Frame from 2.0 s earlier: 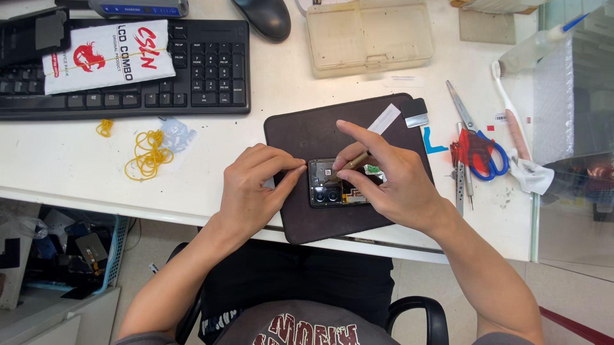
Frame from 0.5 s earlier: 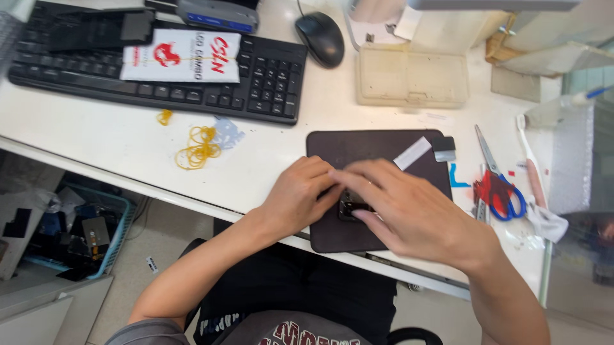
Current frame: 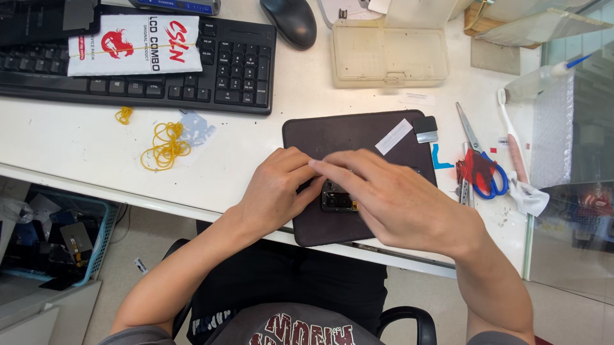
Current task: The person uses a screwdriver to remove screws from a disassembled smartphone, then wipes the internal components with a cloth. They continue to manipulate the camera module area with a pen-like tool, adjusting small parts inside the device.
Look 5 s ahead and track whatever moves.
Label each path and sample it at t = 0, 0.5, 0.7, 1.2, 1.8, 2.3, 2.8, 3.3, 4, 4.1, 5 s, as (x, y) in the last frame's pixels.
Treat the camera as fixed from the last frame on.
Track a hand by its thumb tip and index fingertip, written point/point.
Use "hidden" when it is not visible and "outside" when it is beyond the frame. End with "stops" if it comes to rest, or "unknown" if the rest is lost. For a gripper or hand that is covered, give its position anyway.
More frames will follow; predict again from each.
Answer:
gold precision screwdriver: hidden (344, 188) (350, 185) (371, 167) (365, 166) (379, 158) (395, 150) (412, 143) (529, 100) (532, 99) (505, 109)
opened smartphone: (365, 191) (367, 191) (365, 190) (366, 190) (367, 189) (369, 190) (380, 200) (379, 204) stops
left hand: (323, 182)/(320, 174) (324, 186)/(320, 180) (325, 184)/(323, 178) (325, 188)/(326, 182) (325, 190)/(325, 182) (319, 191)/(326, 190) (329, 204)/(326, 201) (326, 207)/(330, 206) (409, 53)/(402, 53) (412, 43)/(410, 46) (339, 200)/(342, 191)
right hand: (344, 205)/(317, 158) (341, 196)/(327, 150) (346, 198)/(332, 146) (366, 180)/(359, 127) (360, 178)/(350, 129) (371, 170)/(369, 117) (383, 160)/(391, 106) (401, 153)/(414, 97) (503, 107)/(566, 51) (505, 102)/(572, 51) (481, 114)/(537, 64)

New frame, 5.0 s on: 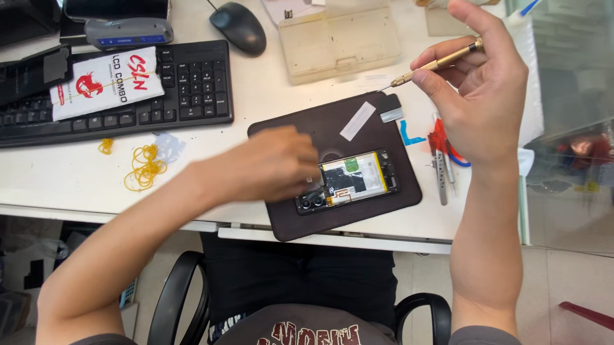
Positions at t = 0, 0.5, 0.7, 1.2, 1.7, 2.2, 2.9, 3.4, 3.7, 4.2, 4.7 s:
gold precision screwdriver: (436, 65) (386, 90) (340, 147) (321, 160) (318, 167) (316, 171) (303, 183) (304, 189) (304, 187) (310, 171) (309, 169)
left hand: (305, 187)/(306, 178) (291, 200)/(295, 191) (285, 207)/(297, 196) (285, 205)/(296, 196) (286, 204)/(298, 195) (287, 202)/(295, 195) (284, 203)/(297, 194) stops
right hand: (418, 76)/(452, 14) (371, 104)/(397, 39) (332, 157)/(338, 113) (314, 171)/(317, 128) (309, 183)/(311, 144) (307, 187)/(310, 149) (301, 195)/(291, 170) (301, 198)/(289, 170) (300, 195)/(285, 168) (305, 185)/(293, 150) (307, 187)/(298, 145)

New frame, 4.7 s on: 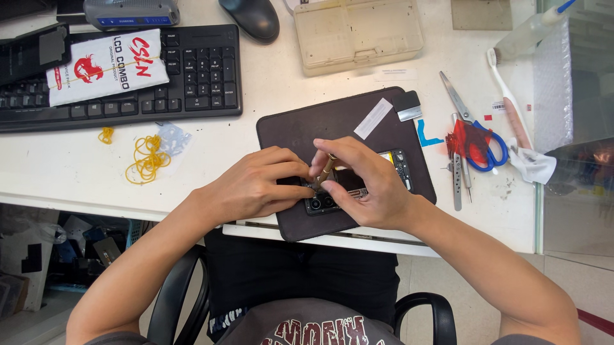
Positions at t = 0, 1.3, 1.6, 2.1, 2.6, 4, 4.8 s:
gold precision screwdriver: (327, 169) (334, 158) (334, 154) (333, 146) (341, 141) (347, 151) (331, 176)
left hand: (294, 203)/(309, 194) (302, 198)/(310, 186) (302, 198)/(309, 187) (306, 197)/(311, 185) (303, 201)/(310, 191) (296, 196)/(303, 184) (290, 204)/(308, 192)
right hand: (323, 187)/(317, 142) (327, 169)/(330, 120) (328, 168)/(330, 118) (328, 159)/(328, 112) (336, 153)/(339, 106) (340, 162)/(350, 115) (317, 189)/(324, 153)

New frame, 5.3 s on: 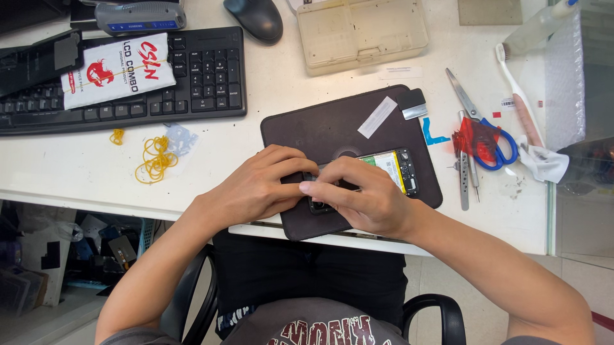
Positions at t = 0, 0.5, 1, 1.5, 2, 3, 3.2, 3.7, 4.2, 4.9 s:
gold precision screwdriver: (332, 178) (329, 180) (329, 174) (332, 168) (329, 176) (332, 168) (331, 170) (336, 163) (348, 152) (422, 105)
left hand: (296, 201)/(311, 188) (296, 200)/(311, 189) (296, 201)/(313, 191) (296, 202)/(311, 191) (295, 203)/(312, 192) (296, 205)/(313, 195) (295, 205)/(313, 195) (299, 208)/(315, 193) (312, 200)/(319, 187) (313, 201)/(311, 195)
right hand: (317, 200)/(304, 184) (323, 193)/(311, 164) (323, 184)/(317, 159) (328, 181)/(315, 152) (329, 188)/(310, 160) (329, 182)/(317, 139) (334, 176)/(321, 127) (337, 175)/(326, 123) (346, 164)/(341, 108) (412, 116)/(446, 53)

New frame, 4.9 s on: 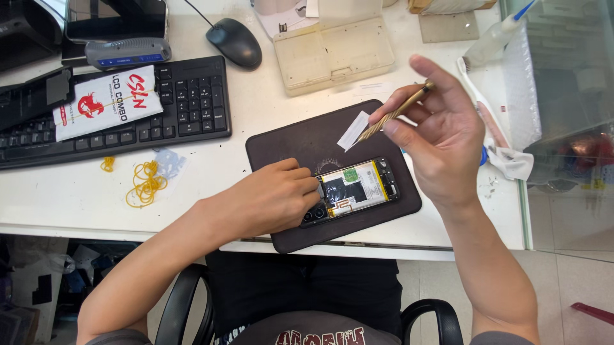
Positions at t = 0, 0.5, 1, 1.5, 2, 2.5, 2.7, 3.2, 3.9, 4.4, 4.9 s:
gold precision screwdriver: (393, 114) (465, 74) (458, 79) (322, 192) (319, 188) hidden hidden hidden hidden hidden hidden
opened smartphone: (347, 191) (346, 197) (346, 197) (343, 189) (340, 188) (340, 188) (340, 186) (332, 186) (337, 188) stops
left hand: (300, 209)/(298, 203) (359, 49)/(351, 41) (359, 36)/(367, 29) (307, 232)/(293, 172) (304, 229)/(291, 172) (302, 224)/(291, 171) (303, 224)/(290, 171) (301, 223)/(285, 170) (304, 224)/(284, 181) (305, 224)/(295, 177) (309, 227)/(297, 188)
right hand: (386, 124)/(411, 68) (455, 81)/(503, 25) (451, 86)/(497, 32) (312, 205)/(313, 169) (312, 198)/(314, 165) (297, 215)/(290, 198) (298, 209)/(307, 201) (293, 208)/(299, 198) (290, 206)/(248, 177) (295, 217)/(257, 181) (297, 212)/(253, 191)

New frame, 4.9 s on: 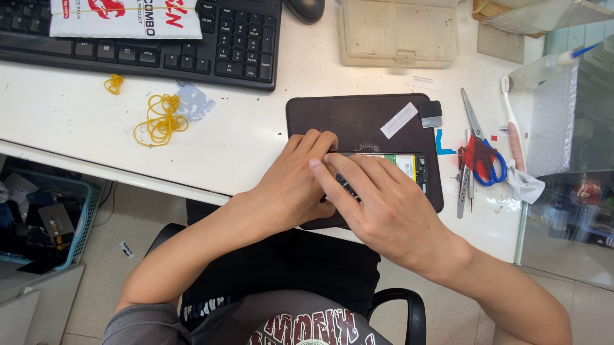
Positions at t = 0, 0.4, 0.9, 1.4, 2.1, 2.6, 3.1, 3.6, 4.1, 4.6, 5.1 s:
gold precision screwdriver: hidden hidden hidden hidden (386, 190) (365, 196) (363, 193) (361, 189) hidden hidden hidden
left hand: (335, 208)/(335, 166) (329, 203)/(331, 171) (331, 206)/(325, 174) (331, 205)/(327, 176) (330, 185)/(326, 179) (328, 180)/(323, 173) (327, 182)/(323, 171) (327, 179)/(322, 169) (328, 180)/(325, 169) (322, 188)/(323, 183) (321, 187)/(324, 187)
right hand: (346, 191)/(315, 158) (354, 204)/(314, 165) (361, 200)/(323, 168) (360, 205)/(324, 177) (375, 192)/(391, 152) (361, 202)/(361, 163) (333, 204)/(323, 175) (342, 214)/(319, 163) (354, 210)/(324, 166) (338, 218)/(328, 173) (344, 213)/(316, 182)

